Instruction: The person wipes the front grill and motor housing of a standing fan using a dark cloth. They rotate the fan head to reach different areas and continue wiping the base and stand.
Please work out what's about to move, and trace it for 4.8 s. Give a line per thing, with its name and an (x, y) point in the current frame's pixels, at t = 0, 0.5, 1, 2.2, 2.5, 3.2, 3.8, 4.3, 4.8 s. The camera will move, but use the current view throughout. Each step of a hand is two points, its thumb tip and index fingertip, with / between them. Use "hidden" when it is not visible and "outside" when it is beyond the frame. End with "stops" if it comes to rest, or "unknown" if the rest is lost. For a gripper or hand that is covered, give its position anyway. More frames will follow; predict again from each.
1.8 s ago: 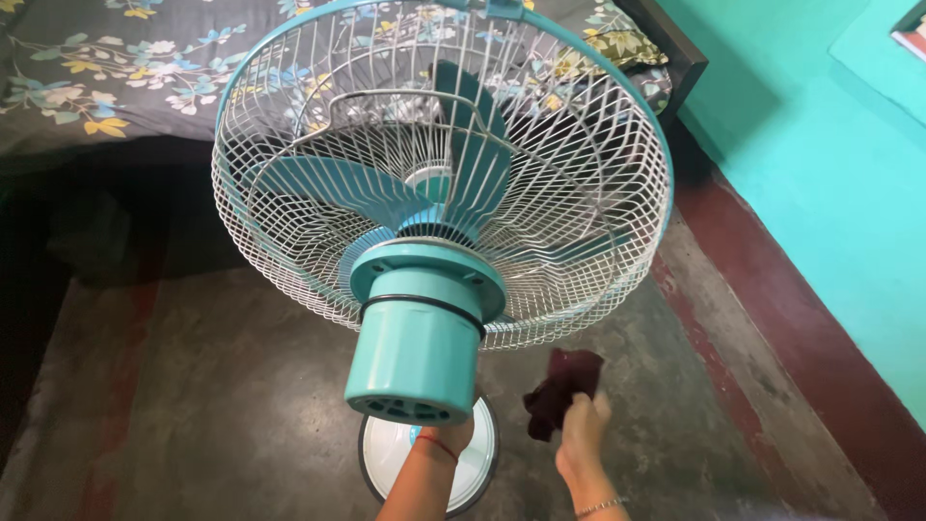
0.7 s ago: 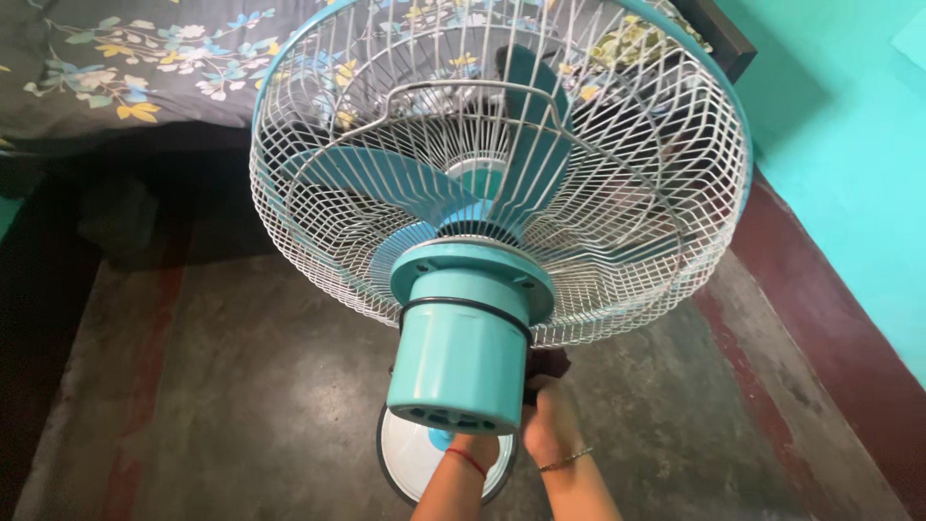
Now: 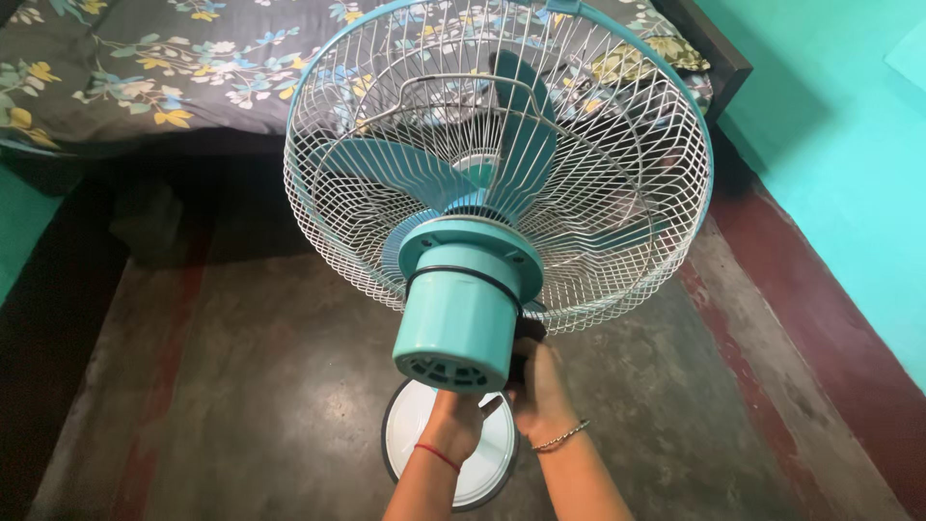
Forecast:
teal pedestal fan: (470, 239) (472, 236) (470, 236) (452, 248) (468, 252) (468, 241) (461, 244) (466, 232) (466, 232)
dark maroon cloth: (527, 342) (549, 342) (555, 347) (559, 267) (398, 218) (406, 304) (431, 305) (512, 362) (616, 420)
black power cord with plug: (464, 271) (464, 271) (464, 271) (464, 271) (471, 272) (462, 330) (505, 339) (543, 344) (583, 415)
left hand: (475, 356)/(484, 352) (467, 365)/(475, 355) (483, 362)/(486, 360) (580, 319)/(554, 243) (420, 260)/(396, 199) (420, 302)/(416, 269) (444, 339)/(437, 292) (540, 420)/(539, 376) (625, 459)/(627, 425)
right hand: (514, 346)/(508, 342) (480, 364)/(503, 325) (504, 364)/(505, 334) (514, 304)/(579, 232) (433, 330)/(470, 257) (423, 370)/(425, 353) (501, 400)/(497, 386) (598, 425)/(594, 404) (661, 439)/(661, 419)

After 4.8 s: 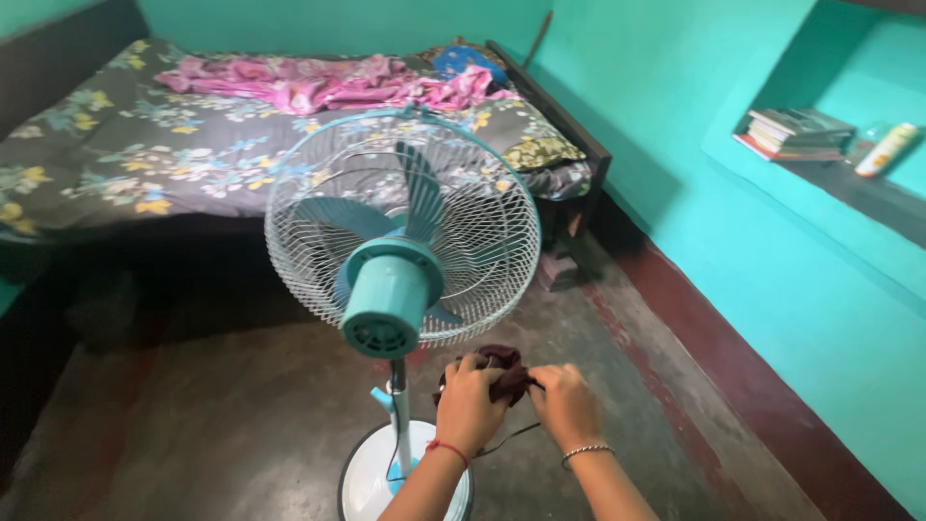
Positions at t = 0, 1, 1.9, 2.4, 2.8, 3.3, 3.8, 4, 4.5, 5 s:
dark maroon cloth: (498, 373) (411, 275) (343, 304) (362, 242) (366, 257) (366, 251) (374, 246) (367, 254) (349, 275) (349, 300)
black power cord with plug: (512, 431) (361, 393) stops
left hand: (506, 399)/(505, 376) (427, 307)/(411, 277) (346, 305)/(349, 292) (386, 276)/(401, 250) (364, 275)/(377, 246) (364, 266)/(377, 251) (385, 276)/(390, 247) (372, 277)/(379, 251) (341, 292)/(349, 265) (344, 316)/(347, 295)
right hand: (532, 388)/(531, 374) (457, 330)/(452, 306) (391, 279)/(415, 250) (402, 286)/(424, 257) (406, 288)/(421, 259) (406, 286)/(422, 257) (402, 286)/(411, 258) (401, 289)/(404, 256) stops

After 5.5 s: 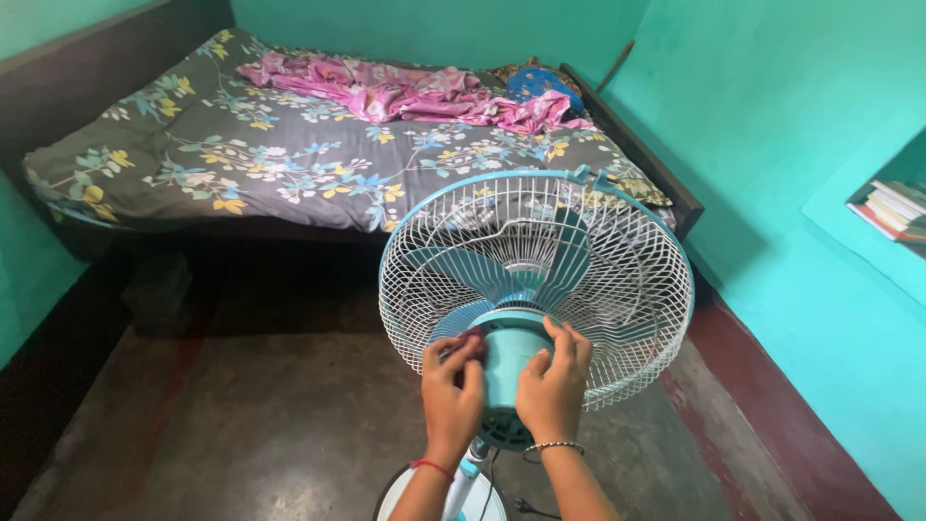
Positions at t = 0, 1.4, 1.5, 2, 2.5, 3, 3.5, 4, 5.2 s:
teal pedestal fan: (517, 318) (516, 316) (515, 316) (513, 319) (518, 324) (520, 328) (526, 304) (533, 306) (529, 319)
dark maroon cloth: (467, 346) (471, 339) (462, 347) (465, 364) (483, 366) (525, 357) (527, 307) (527, 311) (589, 380)
left hand: (474, 364)/(471, 344) (470, 341)/(473, 329) (463, 349)/(462, 340) (462, 363)/(465, 352) (487, 353)/(495, 336) (482, 325)/(526, 311) (492, 331)/(485, 299) (510, 341)/(496, 298) (527, 341)/(538, 315)
right hand: (543, 351)/(548, 322) (539, 352)/(544, 321) (539, 354)/(545, 322) (541, 354)/(546, 324) (544, 359)/(546, 325) (529, 355)/(563, 307) (508, 347)/(496, 318) (527, 322)/(524, 307) (595, 360)/(602, 342)

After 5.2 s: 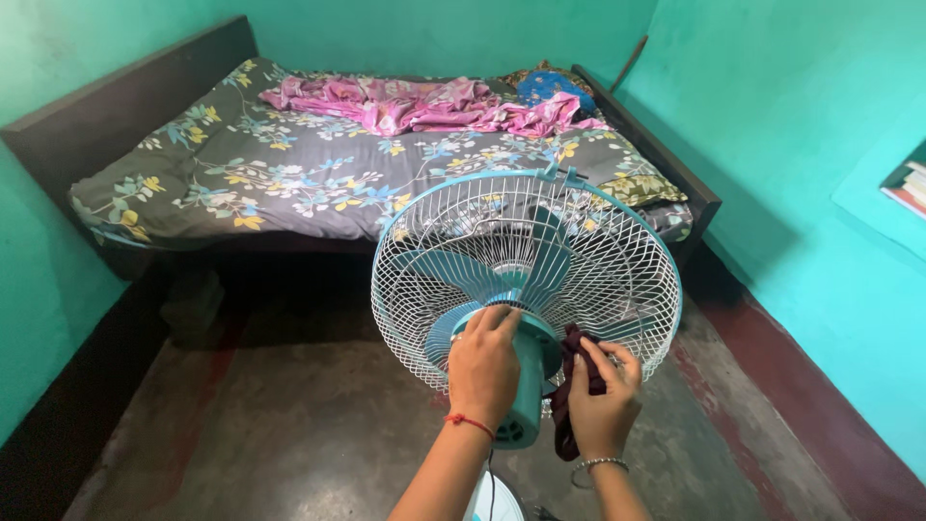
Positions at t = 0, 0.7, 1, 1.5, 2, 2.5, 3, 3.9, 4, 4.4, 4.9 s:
dark maroon cloth: (574, 379) (562, 378) (550, 406) (559, 373) (552, 389) (540, 422) (555, 388) (563, 412) (574, 379) (573, 362) (556, 359)
left hand: (506, 340)/(517, 315) (500, 337)/(518, 310) (501, 338)/(520, 311) (502, 340)/(524, 311) (501, 336)/(519, 312) (501, 338)/(518, 314) (502, 340)/(519, 314) (498, 339)/(506, 305) (493, 340)/(494, 303) (488, 334)/(479, 314) (476, 349)/(480, 311)
right hand: (580, 359)/(586, 341) (562, 378)/(569, 365) (554, 389)/(560, 377) (556, 367)/(559, 349) (555, 374)/(562, 364) (548, 382)/(560, 377) (557, 352)/(564, 346) (579, 369)/(585, 373) (589, 347)/(601, 345) (492, 329)/(495, 326) (511, 330)/(520, 323)

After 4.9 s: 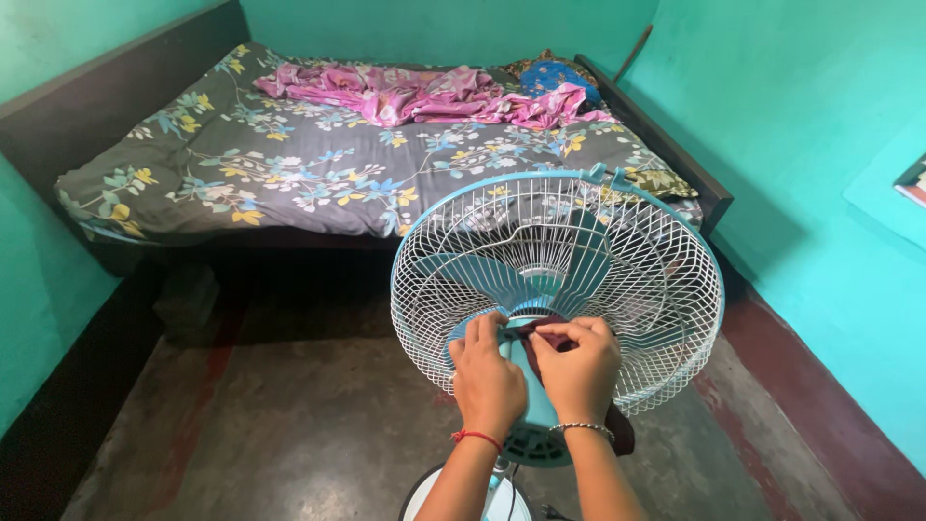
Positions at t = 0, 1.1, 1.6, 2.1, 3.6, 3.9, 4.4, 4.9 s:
teal pedestal fan: (537, 324) (535, 328) (536, 330) (535, 328) (532, 331) (529, 334) (540, 345) (542, 341)
dark maroon cloth: (586, 370) (597, 381) (579, 375) (581, 381) (580, 371) (574, 375) (559, 426) (595, 407)
left hand: (500, 360)/(503, 319) (501, 357)/(502, 322) (499, 359)/(502, 324) (511, 354)/(499, 322) (498, 360)/(481, 332) (497, 364)/(482, 336) (517, 347)/(518, 331) (544, 364)/(543, 343)
right hand: (535, 339)/(545, 332) (530, 338)/(541, 340) (571, 345)/(584, 354) (570, 366)/(590, 348) (518, 356)/(522, 338) (517, 366)/(517, 355) (539, 408)/(535, 393) (595, 366)/(600, 352)

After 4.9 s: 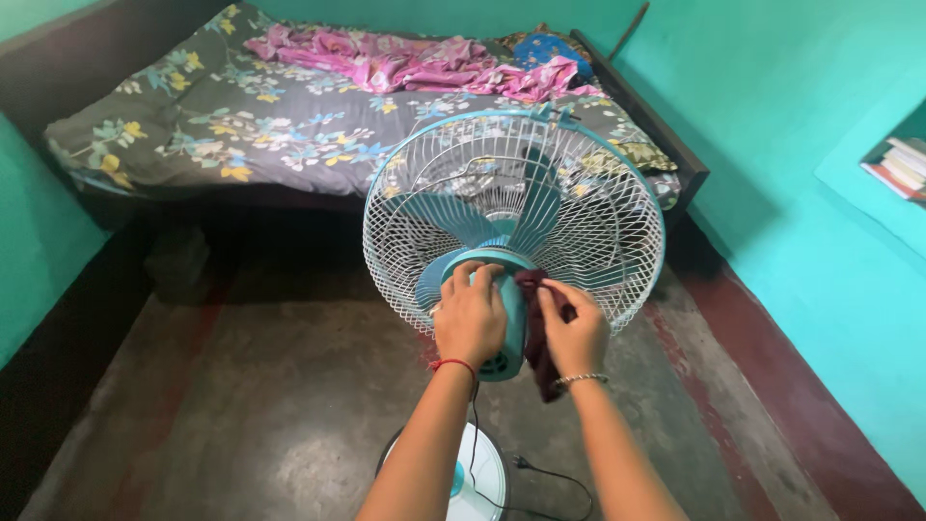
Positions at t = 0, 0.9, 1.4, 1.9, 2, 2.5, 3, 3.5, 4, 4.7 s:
teal pedestal fan: (495, 263) (492, 263) (485, 255) (488, 263) (489, 263) (474, 259) (474, 259) (478, 263) (495, 261) (495, 259)
dark maroon cloth: (541, 327) (525, 395) (527, 349) (511, 390) (514, 396) (515, 345) (443, 312) (430, 324) (459, 278) (461, 291)
left hand: (498, 287)/(499, 271) (499, 295)/(500, 273) (491, 296)/(495, 270) (495, 295)/(497, 270) (496, 296)/(497, 271) (462, 345)/(463, 322) (422, 349)/(415, 301) (425, 335)/(420, 288) (466, 298)/(467, 269) (462, 302)/(471, 288)
right hand: (543, 292)/(549, 282) (540, 358)/(532, 343) (542, 314)/(539, 298) (536, 355)/(532, 338) (531, 356)/(525, 340) (572, 312)/(541, 285) (494, 298)/(491, 276) (493, 283)/(499, 288) (509, 279)/(517, 311) (505, 274)/(513, 304)

